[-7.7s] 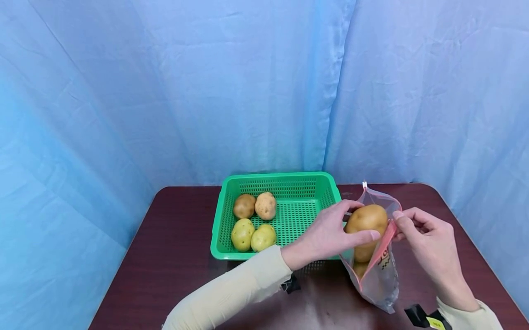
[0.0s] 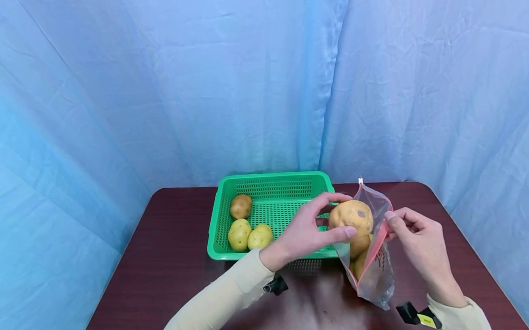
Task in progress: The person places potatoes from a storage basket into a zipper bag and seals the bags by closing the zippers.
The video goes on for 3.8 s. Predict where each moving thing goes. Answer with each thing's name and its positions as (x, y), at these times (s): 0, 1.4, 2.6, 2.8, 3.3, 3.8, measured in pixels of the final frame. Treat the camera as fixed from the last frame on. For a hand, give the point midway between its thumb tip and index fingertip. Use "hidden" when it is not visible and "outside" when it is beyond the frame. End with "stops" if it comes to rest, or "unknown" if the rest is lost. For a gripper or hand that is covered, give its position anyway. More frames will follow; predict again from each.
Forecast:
clear zipper bag with pink seal: (369, 249) (369, 252) (377, 243) (385, 236) (377, 241) (373, 241)
pale tan potato: (351, 220) (355, 243) (367, 233) (372, 225) (369, 235) (367, 234)
left hand: (356, 214) (356, 233) (352, 222) (362, 206) (358, 220) (347, 217)
right hand: (387, 217) (389, 218) (407, 219) (433, 206) (411, 221) (405, 219)

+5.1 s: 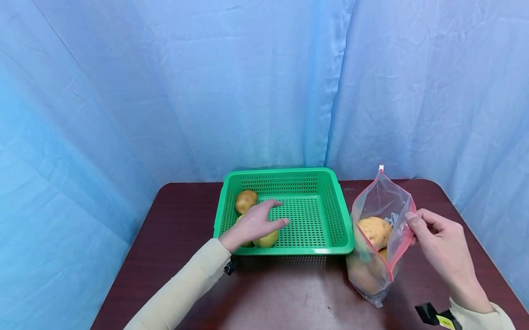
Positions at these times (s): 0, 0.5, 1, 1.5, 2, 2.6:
yellow potato: (265, 236) (266, 234) (268, 235) (269, 234) (270, 234) (276, 220)
left hand: (290, 211) (278, 219) (283, 223) (282, 224) (281, 231) (287, 218)

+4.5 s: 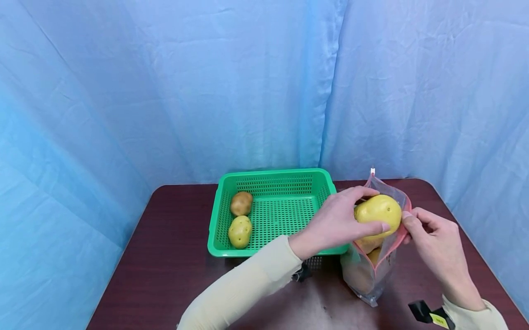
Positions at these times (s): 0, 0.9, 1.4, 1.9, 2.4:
yellow potato: (378, 216) (370, 206) (370, 218) stops
left hand: (385, 209) (376, 203) (332, 218) (342, 217) (331, 213)

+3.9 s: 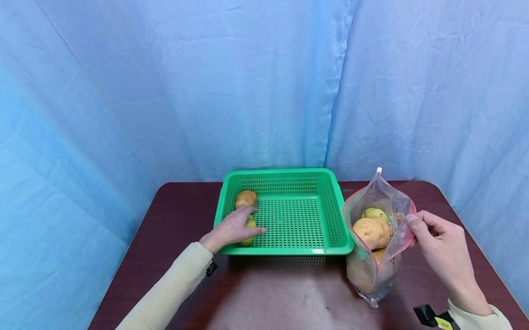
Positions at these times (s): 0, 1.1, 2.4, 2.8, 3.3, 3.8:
yellow potato: (246, 230) (250, 230) (255, 224) (258, 218) (268, 212) (292, 206)
left hand: (266, 218) (266, 219) (263, 224) (266, 217) (277, 211) (300, 204)

